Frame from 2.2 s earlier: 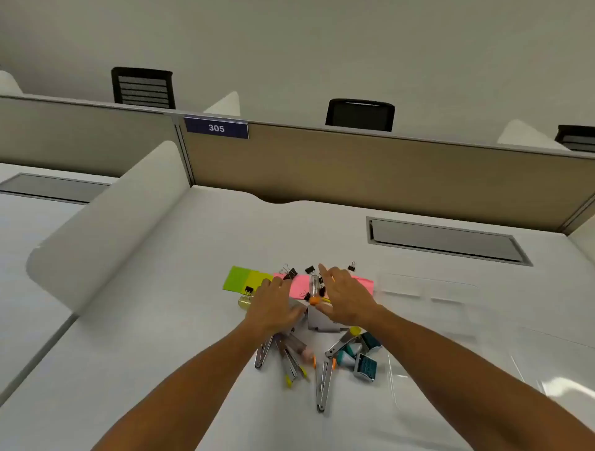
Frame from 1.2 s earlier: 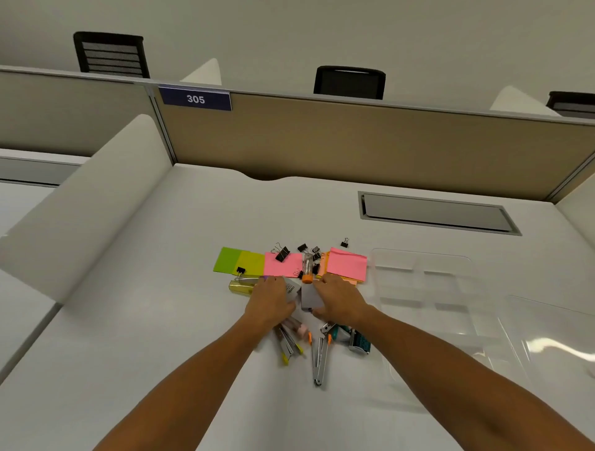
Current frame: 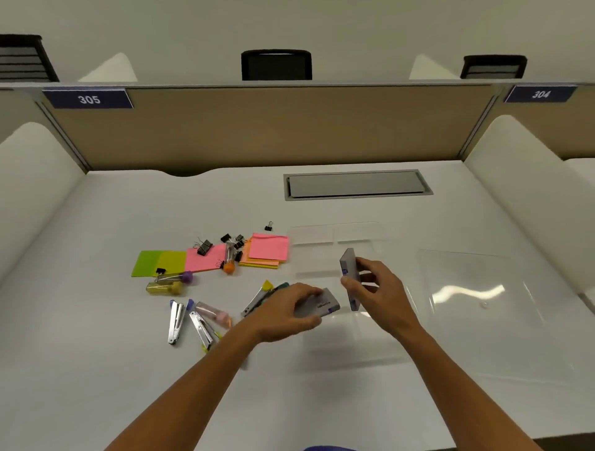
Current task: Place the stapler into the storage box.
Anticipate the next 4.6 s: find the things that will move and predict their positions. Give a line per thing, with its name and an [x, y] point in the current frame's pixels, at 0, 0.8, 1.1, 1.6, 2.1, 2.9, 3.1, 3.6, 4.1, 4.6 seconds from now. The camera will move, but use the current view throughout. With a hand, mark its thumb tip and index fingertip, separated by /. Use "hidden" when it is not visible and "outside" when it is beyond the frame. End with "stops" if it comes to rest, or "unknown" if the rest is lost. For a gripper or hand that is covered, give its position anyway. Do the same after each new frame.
flat grey stamp pad box: [319, 303] [343, 327] [339, 329] [326, 329] hidden hidden hidden hidden hidden hidden
flat grey stamp pad box: [351, 277] [380, 305] [375, 320] [365, 315] [304, 311] [326, 338] stops
metal stapler with yellow tip: [258, 299] [258, 299] [258, 299] [258, 299] [258, 299] [258, 299] [258, 299] [253, 303] [257, 298] [278, 276]
metal stapler with orange tip: [240, 336] [240, 336] [240, 336] [240, 336] [240, 336] [240, 336] [240, 336] [246, 324] [248, 333] [235, 331]
left hand: [319, 315]/[320, 288] [339, 339]/[343, 312] [337, 340]/[341, 312] [314, 311]/[322, 294] [249, 334]/[252, 323] [236, 346]/[224, 332] [240, 341]/[223, 328] [259, 340]/[241, 313] [238, 356]/[228, 319] [238, 336]/[219, 311]
right hand: [344, 277]/[352, 258] [381, 303]/[380, 285] [374, 314]/[373, 299] [360, 320]/[367, 295] [299, 331]/[307, 295] [293, 315]/[293, 294] [275, 304]/[269, 285] [266, 296]/[254, 278] [270, 294]/[268, 284] [286, 274]/[284, 270]

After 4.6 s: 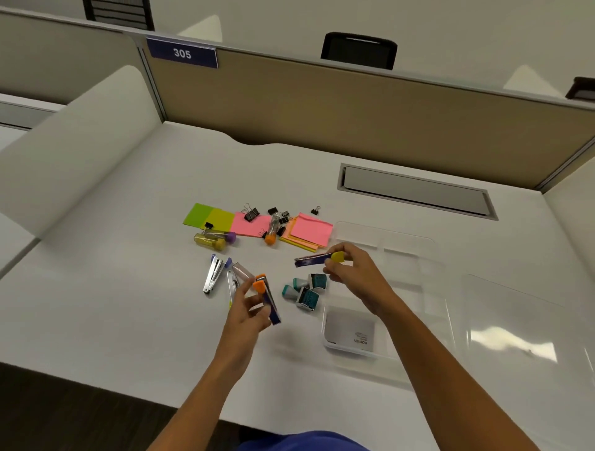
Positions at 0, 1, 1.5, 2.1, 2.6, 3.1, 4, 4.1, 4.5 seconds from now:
metal stapler with yellow tip: [319, 259] [404, 333] [393, 342] [398, 347] [404, 351] stops
metal stapler with orange tip: [267, 298] [309, 308] [305, 313] [385, 329] [415, 329] [399, 334] [410, 336] stops
left hand: [268, 303]/[257, 275] [314, 318]/[305, 281] [310, 322]/[299, 287] [384, 338]/[382, 306] [359, 330]/[349, 298] [320, 328]/[316, 307] [211, 299]/[210, 288] [206, 294]/[204, 283] [217, 280]/[209, 263]
right hand: [327, 259]/[326, 254] [403, 347]/[396, 323] [399, 346]/[395, 323] [382, 344]/[379, 315] [427, 338]/[420, 321] [404, 338]/[408, 333] [261, 305]/[262, 296] [250, 310]/[250, 297] [221, 314]/[226, 282]

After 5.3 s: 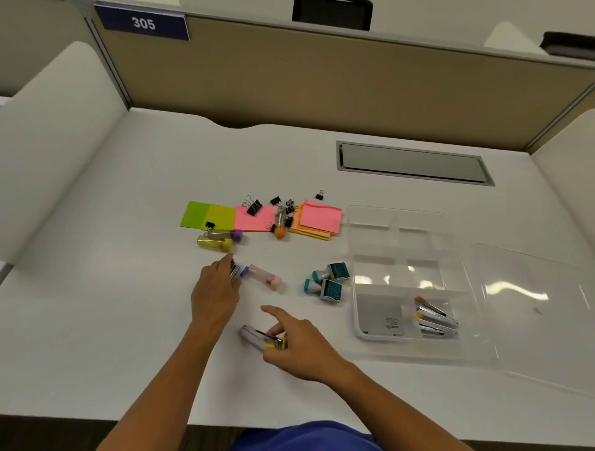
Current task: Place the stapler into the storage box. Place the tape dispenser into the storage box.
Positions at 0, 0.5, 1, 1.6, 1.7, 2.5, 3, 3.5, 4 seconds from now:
metal stapler with blue tip: [236, 272] [255, 274] [429, 307] [453, 320] [455, 321] [443, 332] stops
metal stapler with yellow tip: [262, 339] [375, 343] [485, 365] [537, 365] [536, 360] [471, 298] [442, 311] [434, 310] hidden
left hand: [240, 280]/[228, 256] [275, 278]/[254, 258] [425, 316]/[427, 288] [440, 328]/[440, 301] [443, 327]/[441, 301] [398, 318]/[370, 276] [391, 325]/[368, 285] [352, 308]/[325, 274] [316, 283]/[314, 260]
right hand: [266, 351]/[262, 305] [383, 334]/[382, 320] [498, 337]/[472, 322] [554, 348]/[528, 333] [549, 343]/[529, 329] [456, 304]/[456, 285] [432, 317]/[433, 298] [429, 314]/[429, 306] [402, 297]/[410, 296]

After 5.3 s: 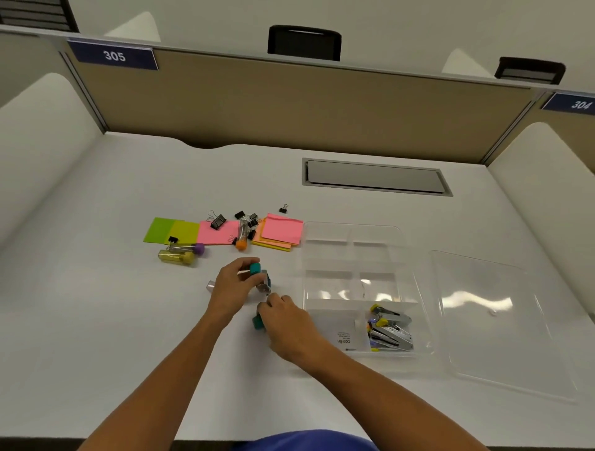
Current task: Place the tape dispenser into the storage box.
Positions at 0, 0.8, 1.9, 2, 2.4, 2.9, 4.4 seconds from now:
teal and grey stamp: [259, 275] [337, 259] [339, 295] stops
teal and grey stamp: [261, 319] [380, 268] [374, 276] [366, 275] [332, 271] [323, 274] [328, 279]
left hand: [262, 275]/[258, 260] [344, 268]/[342, 252] [336, 285]/[340, 267] [334, 289]/[331, 262] [338, 310]/[310, 268] [335, 315]/[309, 273] [242, 297]/[240, 280]
right hand: [267, 330]/[263, 309] [380, 269]/[387, 261] [373, 279]/[379, 268] [367, 277]/[371, 267] [335, 275]/[335, 263] [337, 280]/[338, 273] [265, 277]/[265, 265]

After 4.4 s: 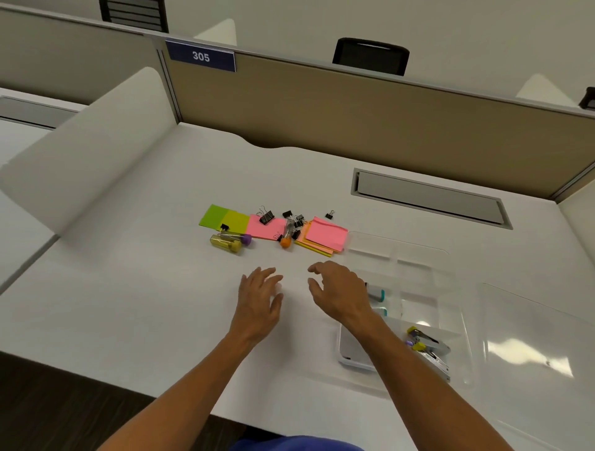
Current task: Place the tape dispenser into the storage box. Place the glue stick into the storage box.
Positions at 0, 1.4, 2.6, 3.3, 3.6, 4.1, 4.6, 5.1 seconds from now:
glue tube with pink cap: hidden [266, 281] [293, 272] [418, 279] [433, 294] [433, 292] [430, 304] [423, 315]
glue tube with orange cap: [287, 235] [277, 257] [343, 275] [440, 301] [446, 310] [438, 314] [429, 323] [429, 323]
left hand: [281, 292]/[281, 276] [262, 281]/[267, 281] [287, 273]/[296, 278] [416, 286]/[423, 279] [427, 298]/[438, 295] [425, 297]/[435, 293] [429, 305]/[429, 293] [421, 311]/[425, 300]
right hand: [307, 277]/[308, 266] [281, 263]/[274, 249] [339, 262]/[329, 274] [439, 294]/[440, 294] [441, 305]/[447, 305] [431, 311]/[439, 319] [450, 322]/[439, 309] [471, 316]/[457, 308]

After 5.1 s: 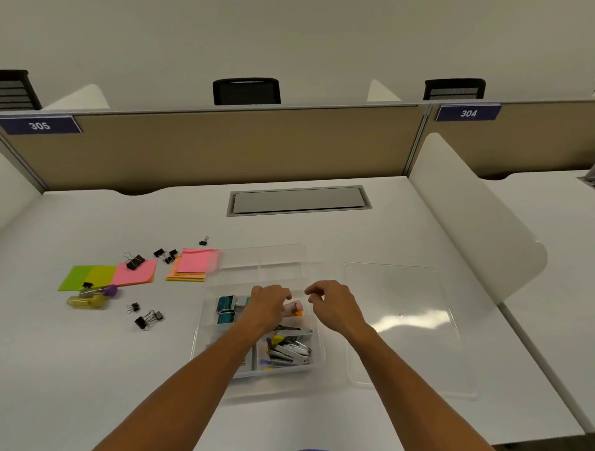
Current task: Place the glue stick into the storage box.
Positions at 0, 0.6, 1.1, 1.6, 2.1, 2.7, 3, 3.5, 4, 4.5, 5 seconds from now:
yellow glue tube: [86, 301] [86, 301] [86, 301] [86, 301] [86, 301] [86, 308] [85, 316] [106, 304] [188, 284] [263, 292] [291, 296]
glue tube with purple cap: [99, 291] [99, 291] [99, 291] [99, 291] [99, 291] [96, 296] [97, 299] [132, 281] [236, 256] [299, 273] [326, 284]
left hand: [285, 305]/[290, 293] [238, 295]/[241, 287] [132, 317]/[134, 307] [91, 323]/[80, 310] [91, 313]/[68, 293] [87, 316]/[79, 301] [81, 324]/[79, 311] [102, 312]/[99, 298] [173, 294]/[178, 279] [256, 292]/[256, 282] [281, 296]/[282, 291]
right hand: [315, 295]/[305, 292] [245, 294]/[237, 293] [159, 315]/[153, 313] [100, 314]/[96, 312] [93, 301]/[93, 281] [104, 304]/[103, 296] [104, 305]/[105, 304] [137, 288]/[134, 280] [238, 269]/[236, 253] [301, 285]/[300, 267] [329, 296]/[330, 277]

